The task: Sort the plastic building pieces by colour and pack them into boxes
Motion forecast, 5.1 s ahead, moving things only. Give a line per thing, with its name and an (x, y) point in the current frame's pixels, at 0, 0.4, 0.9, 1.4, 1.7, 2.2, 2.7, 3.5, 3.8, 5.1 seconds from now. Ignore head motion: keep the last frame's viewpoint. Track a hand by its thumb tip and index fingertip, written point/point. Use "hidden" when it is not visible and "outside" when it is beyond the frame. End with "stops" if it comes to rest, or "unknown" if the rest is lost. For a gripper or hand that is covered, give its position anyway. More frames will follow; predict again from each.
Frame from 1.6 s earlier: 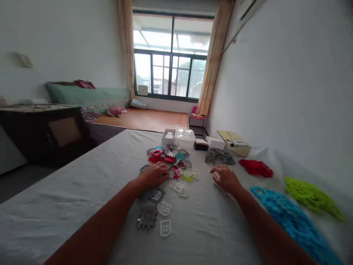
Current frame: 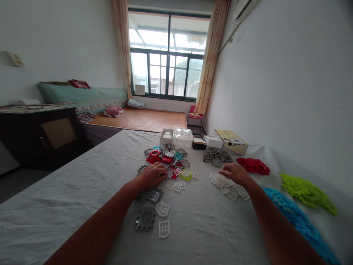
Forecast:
lime green square building piece: (186, 177) (186, 177) (186, 177) (186, 177) (186, 177) (186, 177) (186, 177) (191, 174) (170, 190) (170, 190)
white window piece: (194, 174) (194, 174) (194, 174) (213, 174) hidden hidden hidden hidden hidden hidden
white window piece: (186, 173) (186, 173) (186, 173) (186, 173) (186, 174) (180, 199) stops
right hand: (220, 171)/(224, 174) (214, 165)/(213, 166) (195, 180)/(193, 179) (215, 171)/(213, 171) (195, 177)/(187, 170) (198, 171)/(193, 169) (194, 179)/(191, 170) (195, 182)/(189, 165) (185, 192)/(181, 180) (197, 179)/(192, 178)

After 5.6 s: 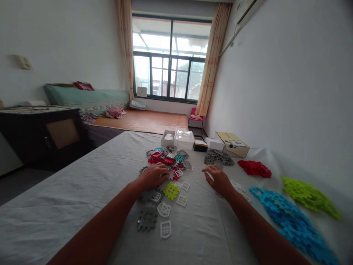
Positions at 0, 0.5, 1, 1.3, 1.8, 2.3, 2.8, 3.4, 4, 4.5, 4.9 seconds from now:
white window piece: (182, 200) (182, 200) (182, 200) (182, 200) (182, 199) (201, 181) (211, 180) hidden hidden hidden hidden
white window piece: (186, 186) (189, 185) (212, 178) hidden hidden hidden hidden hidden hidden hidden hidden
white window piece: (178, 185) (178, 185) (178, 185) (178, 185) (178, 185) (178, 185) (180, 185) (189, 187) hidden hidden hidden
white window piece: (172, 186) (172, 186) (172, 186) (172, 186) (172, 186) (172, 186) (172, 186) (172, 186) (172, 186) (176, 187) (184, 186)
left hand: (169, 176)/(169, 178) (171, 178)/(171, 180) (172, 181)/(171, 183) (171, 189)/(173, 185) (166, 185)/(172, 187) (168, 187)/(172, 187) stops
right hand: (206, 175)/(202, 173) (191, 186)/(186, 185) (217, 171)/(212, 170) (208, 180)/(207, 178) (181, 207)/(178, 198) (201, 180)/(196, 178) (185, 190)/(177, 183) (188, 190)/(186, 190) (198, 179)/(193, 176) (183, 194)/(176, 188) (187, 191)/(185, 189)

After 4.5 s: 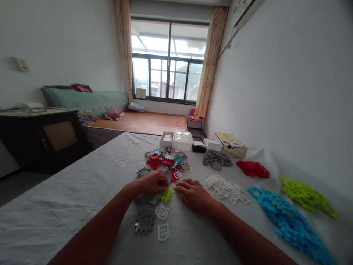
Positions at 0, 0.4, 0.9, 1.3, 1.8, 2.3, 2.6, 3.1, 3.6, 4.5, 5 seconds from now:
lime green square building piece: (164, 194) (164, 195) (163, 194) (163, 194) (163, 194) (164, 194) (163, 194) (163, 194) (164, 193) (162, 177) (162, 177)
white window piece: (174, 188) (182, 188) (206, 182) hidden hidden hidden hidden hidden hidden hidden hidden
white window piece: (177, 174) (177, 174) (177, 174) (181, 178) (182, 178) (187, 184) (195, 180) (204, 179) (204, 179) hidden hidden
white arched window piece: (162, 212) (162, 212) (162, 212) (162, 212) (162, 212) (162, 212) (162, 212) (162, 212) (161, 210) (174, 192) (176, 194)
white arched window piece: (163, 232) (163, 232) (163, 232) (163, 232) (163, 232) (163, 232) (163, 232) (163, 232) (163, 232) (163, 232) (178, 198)
grey square building piece: (145, 222) (145, 222) (145, 222) (145, 222) (145, 222) (145, 222) (145, 222) (145, 222) (145, 219) (170, 185) (170, 185)
left hand: (166, 189)/(168, 189) (166, 189)/(168, 190) (166, 188)/(168, 189) (167, 187)/(168, 189) (167, 187)/(169, 189) (168, 188)/(168, 189) (167, 187)/(168, 189) (166, 187)/(168, 189) (167, 187)/(169, 189) (148, 159)/(149, 156) (151, 166)/(152, 164)
right hand: (181, 196)/(174, 190) (185, 193)/(184, 190) (206, 176)/(204, 175) (181, 193)/(178, 180) (183, 189)/(180, 179) (186, 188)/(183, 183) (197, 179)/(193, 177) (207, 175)/(204, 174) outside/(138, 255) (179, 192)/(178, 183) (173, 200)/(174, 195)

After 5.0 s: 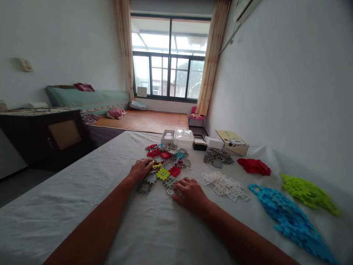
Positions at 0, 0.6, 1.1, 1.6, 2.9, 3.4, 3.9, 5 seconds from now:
white arched window piece: (176, 191) (204, 176) (206, 181) (211, 180) hidden hidden hidden hidden
white arched window piece: (179, 194) (177, 194) (177, 194) (177, 194) (175, 195) (178, 196) (193, 180) (200, 178)
right hand: (174, 196)/(175, 192) (202, 174)/(202, 175) (202, 177)/(204, 180) (214, 171)/(218, 172) (176, 201)/(174, 192) (177, 201)/(176, 194) (195, 181)/(190, 180) (178, 196)/(173, 187)

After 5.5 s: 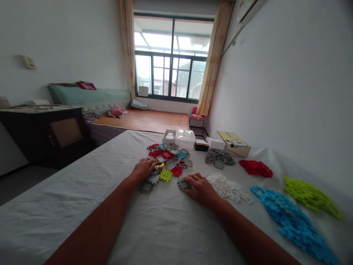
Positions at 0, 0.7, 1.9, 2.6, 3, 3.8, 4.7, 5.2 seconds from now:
grey square building piece: (184, 185) (182, 184) (183, 186) (228, 155) (224, 161) hidden hidden hidden
left hand: (155, 164)/(157, 163) (156, 164)/(157, 163) (156, 164)/(157, 163) (155, 164)/(157, 163) (155, 164)/(157, 163) (152, 167)/(152, 165) (145, 167)/(147, 168) (146, 167)/(149, 167)
right hand: (187, 191)/(183, 180) (186, 188)/(183, 188) (186, 192)/(183, 184) (230, 156)/(234, 155) (225, 165)/(224, 162) (212, 181)/(209, 174) (219, 182)/(213, 177) (220, 184)/(214, 178)

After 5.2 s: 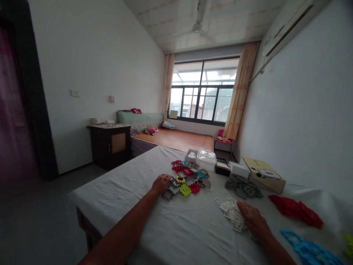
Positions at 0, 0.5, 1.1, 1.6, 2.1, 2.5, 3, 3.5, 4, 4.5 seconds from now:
grey frame building piece: hidden hidden (190, 183) (198, 182) (244, 186) hidden hidden hidden hidden hidden
grey square building piece: hidden hidden hidden (178, 186) (178, 186) (180, 188) (190, 184) (247, 187) hidden hidden
grey frame building piece: hidden hidden hidden hidden hidden hidden hidden (202, 182) (199, 183) (235, 183)
left hand: (170, 176)/(172, 177) (176, 172)/(172, 178) (173, 172)/(175, 175) stops
right hand: (241, 213)/(235, 206) (224, 205)/(220, 197) (192, 186)/(188, 180) (196, 187)/(194, 187) (250, 184)/(249, 183) (184, 189)/(182, 185) (193, 181)/(191, 180) (251, 185)/(251, 184) (203, 185)/(200, 183) (240, 180)/(241, 178)

